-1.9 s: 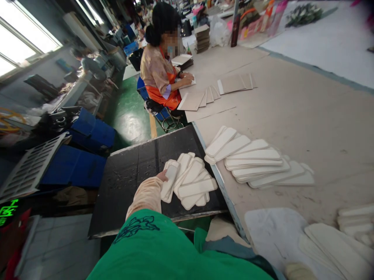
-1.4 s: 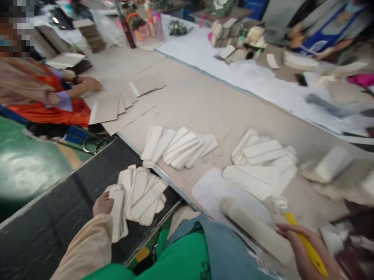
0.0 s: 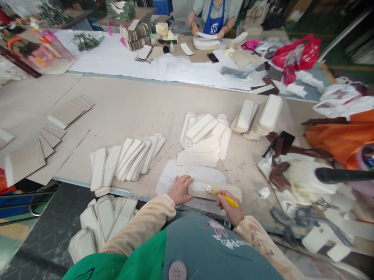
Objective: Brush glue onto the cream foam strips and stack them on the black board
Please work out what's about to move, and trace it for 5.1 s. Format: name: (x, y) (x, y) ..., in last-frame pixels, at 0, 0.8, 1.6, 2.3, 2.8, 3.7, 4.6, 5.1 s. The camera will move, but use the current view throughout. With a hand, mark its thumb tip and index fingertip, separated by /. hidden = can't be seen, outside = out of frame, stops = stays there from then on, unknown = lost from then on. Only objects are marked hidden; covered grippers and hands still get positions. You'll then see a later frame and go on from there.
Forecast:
yellow glue brush: (224, 198) (229, 201) (246, 207) (283, 215) (281, 214) (269, 208) (248, 195) (250, 194)
cream foam strip: (199, 159) (199, 159) (199, 159) (199, 159) (200, 157) (227, 205) (215, 192) (214, 191)
left hand: (193, 198)/(194, 180) (194, 200)/(195, 181) (194, 198)/(196, 181) (193, 191)/(192, 175) (189, 161)/(189, 156) (213, 198)/(211, 196) (194, 187)/(192, 182) (194, 186)/(194, 182)
right hand: (219, 195)/(216, 195) (223, 199)/(220, 198) (240, 203)/(235, 203) (274, 206)/(270, 203) (273, 206)/(270, 202) (254, 207)/(264, 207) (239, 193)/(243, 195) (240, 192)/(243, 195)

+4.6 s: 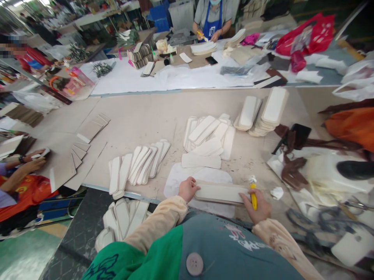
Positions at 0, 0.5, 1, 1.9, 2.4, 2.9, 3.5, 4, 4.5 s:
yellow glue brush: (253, 194) (256, 194) (256, 193) (252, 198) (248, 189) (262, 187) (255, 191) (245, 190) (234, 188)
cream foam strip: (221, 193) (220, 192) (220, 192) (220, 192) (226, 193) (223, 177) (216, 185) (204, 182) (196, 184)
beige rounded backing strip: (221, 194) (221, 194) (221, 194) (222, 193) (230, 196) (226, 182) (215, 192) (201, 189) (190, 192)
left hand: (198, 188)/(196, 183) (198, 187)/(198, 183) (197, 187)/(197, 184) (198, 187)/(198, 185) (226, 183)/(218, 175) (201, 149)/(197, 148) (195, 167)/(192, 160) (173, 164)/(175, 163) (165, 168)/(167, 166)
right hand: (242, 193)/(249, 195) (245, 192)/(250, 195) (247, 192)/(250, 194) (247, 200)/(245, 200) (237, 198)/(244, 191) (246, 188)/(255, 186) (240, 192)/(248, 189) (231, 194)/(241, 189) (217, 192)/(229, 186)

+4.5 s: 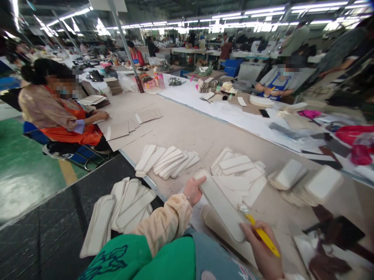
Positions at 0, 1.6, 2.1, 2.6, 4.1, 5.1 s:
yellow glue brush: (261, 232) hidden hidden (237, 215) (253, 249) (232, 238)
cream foam strip: (222, 205) (174, 200) (137, 205) (106, 208) (131, 189) (131, 189)
beige rounded backing strip: (222, 207) (177, 200) (139, 205) (106, 209) (131, 189) (131, 189)
left hand: (207, 175)/(205, 175) (178, 196)/(177, 188) unknown

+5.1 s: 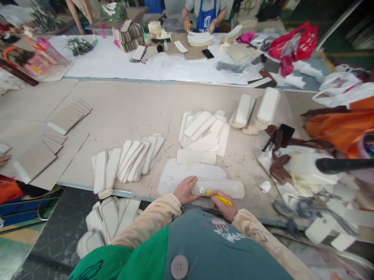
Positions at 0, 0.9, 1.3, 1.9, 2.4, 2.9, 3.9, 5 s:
yellow glue brush: (217, 197) (262, 203) (272, 205) (273, 212) (274, 208) (279, 193) (249, 190) (219, 194)
cream foam strip: (196, 157) (196, 157) (196, 157) (198, 157) (198, 158) (235, 193) (216, 188) (215, 188)
left hand: (198, 198)/(198, 180) (197, 197)/(198, 179) (199, 202)/(198, 178) (183, 157)/(182, 152) (183, 154)/(183, 154) (217, 185)/(211, 183) (193, 186)/(193, 180) (193, 185)/(195, 181)
right hand: (213, 197)/(210, 197) (255, 200)/(251, 198) (265, 201)/(261, 197) (265, 205)/(262, 201) (267, 203)/(264, 199) (267, 194)/(274, 189) (240, 190)/(242, 187) (216, 198)/(214, 195)

